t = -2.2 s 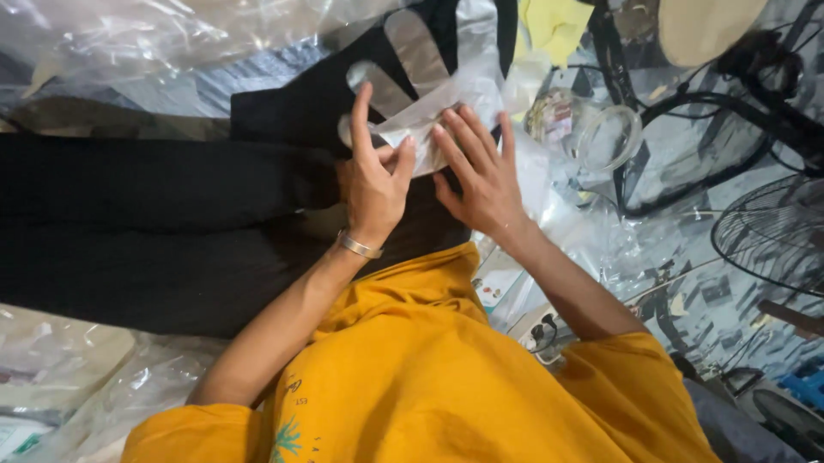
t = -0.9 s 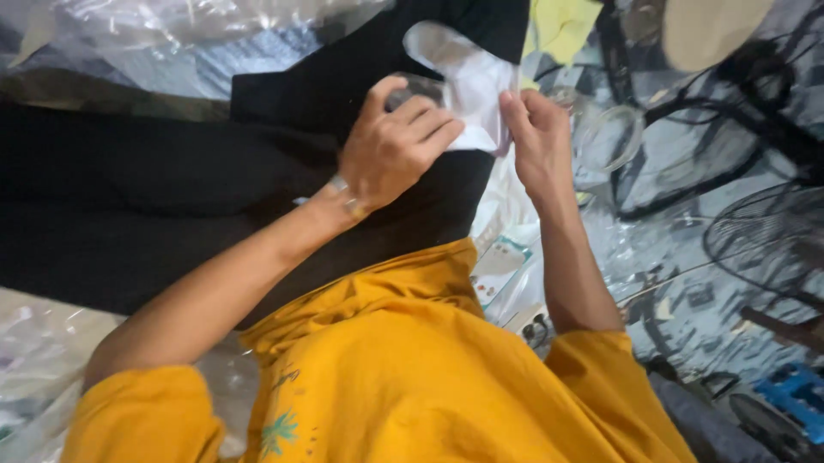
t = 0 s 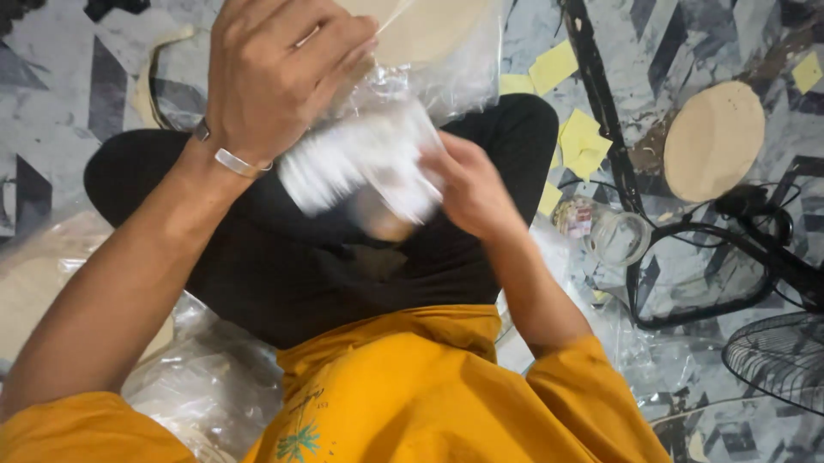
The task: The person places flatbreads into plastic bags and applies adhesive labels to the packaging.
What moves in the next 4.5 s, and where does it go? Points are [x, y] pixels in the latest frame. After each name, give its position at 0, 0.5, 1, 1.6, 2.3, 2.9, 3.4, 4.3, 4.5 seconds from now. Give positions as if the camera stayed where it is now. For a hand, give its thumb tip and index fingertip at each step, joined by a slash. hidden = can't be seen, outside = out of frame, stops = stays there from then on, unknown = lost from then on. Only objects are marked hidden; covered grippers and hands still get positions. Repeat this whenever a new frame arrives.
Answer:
clear plastic bag of tortillas: [418, 39] outside outside stops
red and white tortilla label: hidden hidden hidden hidden [542, 212] [541, 164] [504, 160] [495, 167] [497, 169]
left hand: [351, 54]/[352, 45] [315, 31]/[314, 23] outside [473, 132]/[488, 93] [546, 206]/[571, 191] [536, 189]/[522, 137] [530, 196]/[533, 177] [526, 201]/[527, 186] [528, 199]/[529, 185]
right hand: [427, 155]/[408, 146] outside [645, 180]/[615, 178] [587, 214]/[591, 209] [554, 219]/[526, 227] [563, 187]/[559, 189] [537, 200]/[530, 194] [526, 198]/[527, 194] [528, 196]/[528, 192]

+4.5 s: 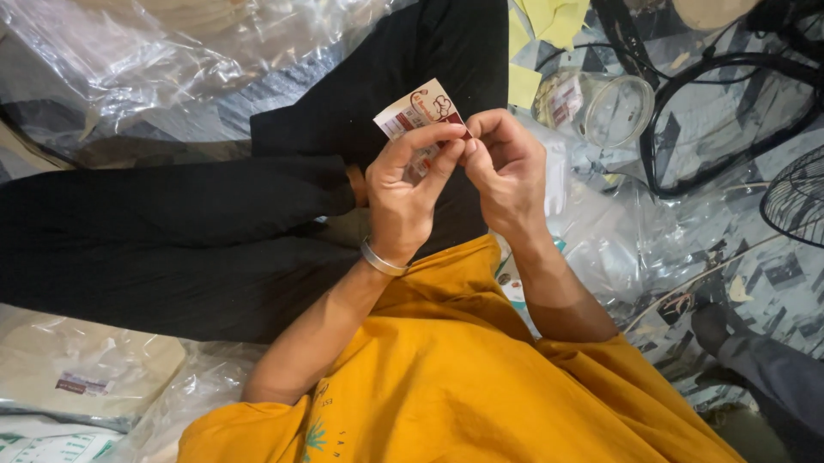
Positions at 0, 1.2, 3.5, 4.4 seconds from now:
clear plastic bag of tortillas: [193, 36] [193, 36] [193, 36] outside
red and white tortilla label: [420, 121] [418, 105] outside outside
left hand: [460, 148]/[456, 130] [455, 130]/[444, 121] outside outside
right hand: [467, 139]/[466, 136] [465, 131]/[465, 129] outside outside

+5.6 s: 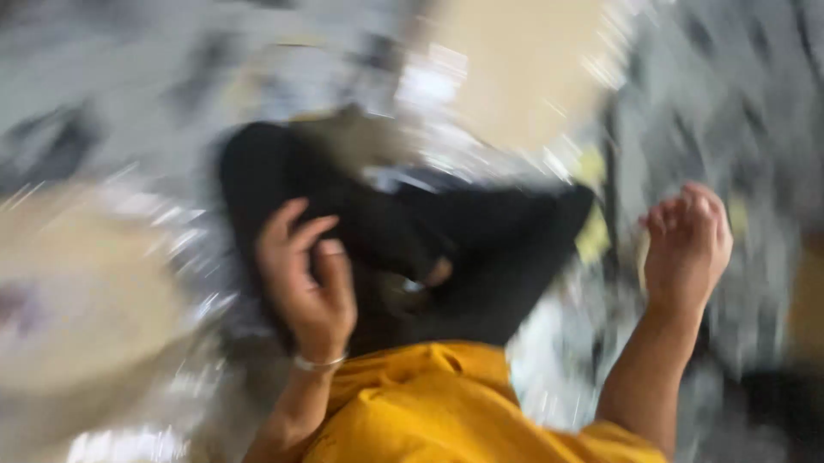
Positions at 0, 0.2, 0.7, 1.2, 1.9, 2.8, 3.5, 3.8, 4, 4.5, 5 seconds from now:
red and white tortilla label: hidden hidden hidden hidden [588, 296] [580, 247] [563, 259] [561, 259] [561, 261] stops
yellow-backed label: hidden hidden hidden hidden [570, 320] [633, 314] hidden hidden hidden hidden hidden
left hand: [333, 238]/[325, 218] [391, 201]/[392, 192] [501, 225]/[501, 224] [510, 239]/[512, 236] [605, 305]/[627, 291] [579, 252]/[579, 219] [588, 282]/[586, 269] [594, 286]/[591, 270] stops
right hand: [700, 202]/[685, 189] [726, 299]/[718, 291] [586, 301]/[584, 297] [593, 297]/[592, 301] [604, 283]/[583, 315] [647, 321]/[648, 322] [585, 287]/[569, 285] [579, 293]/[568, 285] [579, 295]/[569, 288] [567, 291]/[566, 289] [566, 288]/[564, 285]

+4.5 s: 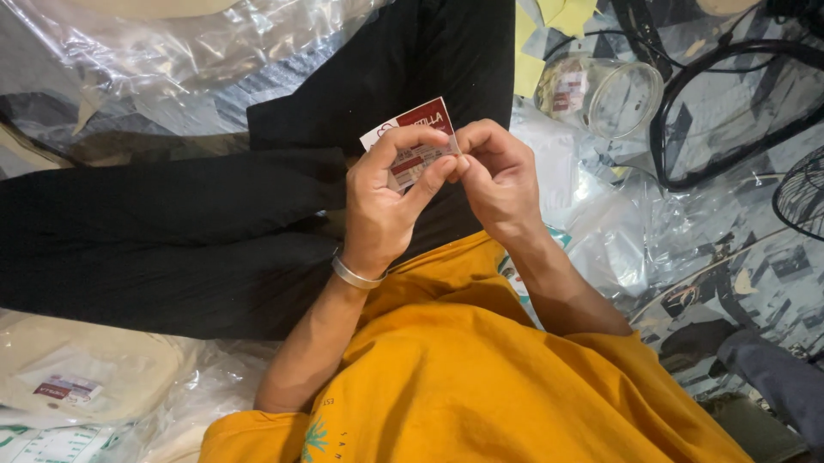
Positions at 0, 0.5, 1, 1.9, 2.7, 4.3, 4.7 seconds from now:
red and white tortilla label: [411, 143] [408, 141] [391, 129] [315, 91] outside hidden hidden
left hand: [453, 164]/[443, 142] [453, 154]/[436, 135] [433, 143]/[419, 126] [326, 151]/[315, 140] outside unknown
right hand: [457, 157]/[457, 155] [461, 150]/[457, 148] [450, 148]/[444, 143] [412, 128]/[409, 120] outside unknown

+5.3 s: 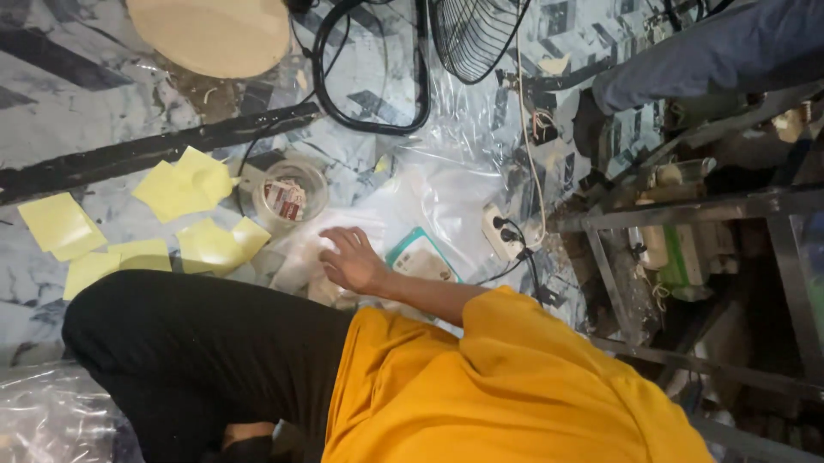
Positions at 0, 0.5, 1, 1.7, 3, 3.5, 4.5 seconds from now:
translucent plastic glove: [322, 257] [322, 257] [347, 262] [354, 247] [367, 197] [310, 310] outside
right hand: [330, 271]/[325, 257] [341, 273]/[320, 249] [364, 279]/[353, 262] [386, 248]/[388, 241] [402, 202]/[391, 186] [295, 267]/[283, 238] outside

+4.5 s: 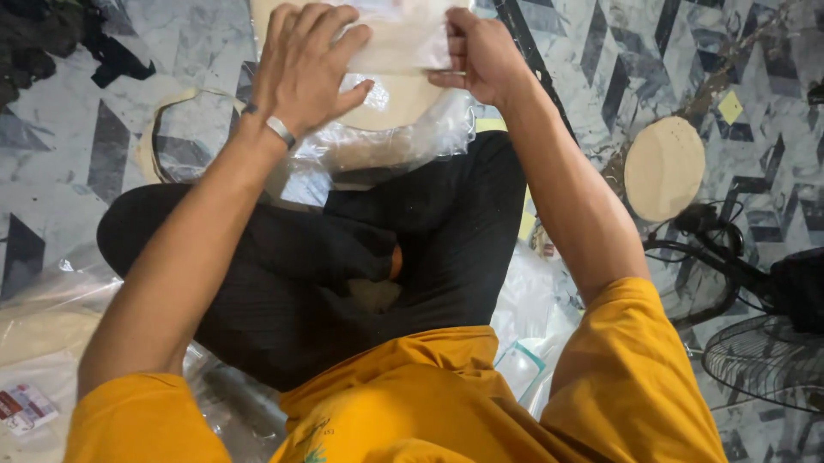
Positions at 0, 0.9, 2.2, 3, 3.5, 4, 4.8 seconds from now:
clear plastic bag of tortillas: [386, 84] [386, 84] [386, 84] [367, 83] [333, 94] [351, 56] outside
translucent plastic glove: [399, 36] [373, 11] [374, 64] [356, 71] [330, 48] [326, 19] outside
left hand: [362, 80]/[360, 34] [329, 5]/[309, 16] [360, 101]/[353, 67] [326, 102]/[321, 100] [352, 104]/[342, 66] [259, 10]/[249, 31] outside/[11, 295]
right hand: [454, 13]/[444, 33] [420, 4]/[431, 2] [405, 84]/[407, 55] [371, 74]/[359, 74] [443, 151]/[413, 136] [442, 33]/[455, 52] [156, 153]/[101, 136]

